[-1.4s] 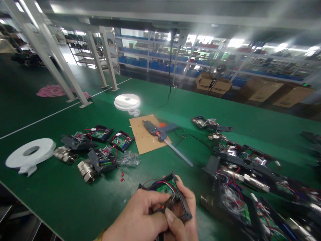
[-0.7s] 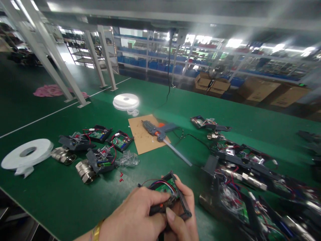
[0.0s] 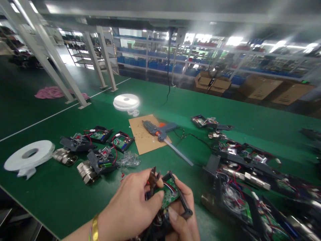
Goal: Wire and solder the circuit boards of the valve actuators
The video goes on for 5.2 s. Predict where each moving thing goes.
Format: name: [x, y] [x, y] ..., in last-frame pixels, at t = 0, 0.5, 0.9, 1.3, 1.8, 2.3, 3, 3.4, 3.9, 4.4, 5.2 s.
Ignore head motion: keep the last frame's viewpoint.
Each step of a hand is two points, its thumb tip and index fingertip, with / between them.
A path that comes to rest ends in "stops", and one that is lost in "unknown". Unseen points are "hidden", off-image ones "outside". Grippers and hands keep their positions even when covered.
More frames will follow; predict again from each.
open black valve actuator: [168, 204] [173, 210] [174, 216] [169, 217] [169, 219] [170, 216] [168, 221] [168, 221] [167, 221] [170, 221] [169, 225]
red-handled wire cutters: [153, 179] hidden hidden hidden hidden [162, 182] hidden hidden hidden hidden hidden
left hand: [161, 193]/[162, 192] [163, 194]/[168, 195] [168, 189]/[170, 197] [170, 189]/[171, 197] [165, 187]/[170, 194] [168, 187]/[171, 192] [161, 189]/[167, 196] [161, 189]/[168, 195] [157, 194]/[168, 196] [161, 191]/[168, 195] [157, 193]/[165, 195]
right hand: [175, 206]/[174, 182] [179, 209]/[173, 178] [179, 211]/[173, 180] [175, 210]/[171, 180] [173, 207]/[171, 179] [180, 206]/[174, 181] [172, 204]/[169, 180] [171, 203]/[169, 179] [173, 203]/[169, 180] [173, 202]/[169, 180] [171, 205]/[167, 182]

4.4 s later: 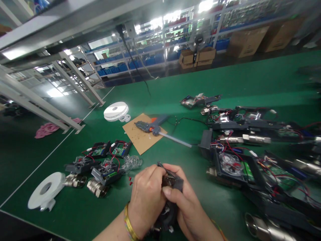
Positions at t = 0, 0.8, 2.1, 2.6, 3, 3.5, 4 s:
open black valve actuator: [169, 204] [168, 208] [166, 211] [159, 205] [165, 205] [169, 207] [164, 203]
red-handled wire cutters: hidden hidden hidden [137, 174] [157, 183] [153, 184] [148, 186]
left hand: [157, 181]/[165, 182] [155, 183]/[163, 183] [151, 187]/[160, 184] [138, 173]/[142, 171] [155, 185]/[163, 184] [151, 179]/[157, 181] [152, 180]/[158, 181]
right hand: [166, 187]/[164, 168] [164, 190]/[163, 171] [161, 192]/[162, 172] [169, 187]/[168, 168] [166, 191]/[166, 169] [167, 193]/[165, 171] [168, 193]/[166, 170]

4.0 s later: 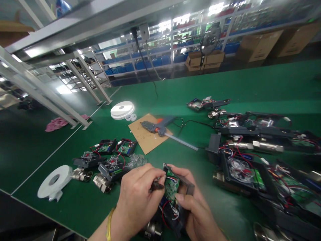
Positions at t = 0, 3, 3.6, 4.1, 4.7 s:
open black valve actuator: [172, 203] [161, 192] [162, 189] stops
red-handled wire cutters: [156, 185] hidden hidden [115, 132] [115, 132]
right hand: [177, 193]/[174, 171] [169, 165]/[168, 169] [170, 166]/[167, 167] [167, 167]/[163, 167] [166, 166]/[165, 169]

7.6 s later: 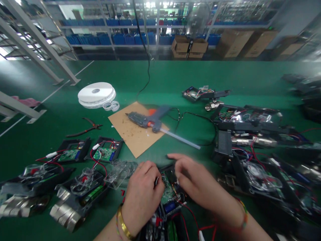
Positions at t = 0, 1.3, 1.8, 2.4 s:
open black valve actuator: [167, 213] [164, 219] stops
right hand: [179, 173]/[179, 178] [167, 177]/[166, 182] [167, 177]/[165, 181] [170, 178]/[167, 184]

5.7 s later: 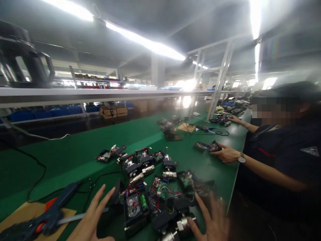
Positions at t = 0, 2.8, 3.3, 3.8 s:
black valve actuator with green battery: [134, 206] [141, 202] [157, 193] [144, 203]
black actuator with metal valve: [173, 218] hidden [184, 197] [176, 200]
left hand: [109, 233]/[112, 195] [138, 213]/[138, 196] [161, 202]/[156, 188] [144, 216]/[149, 198]

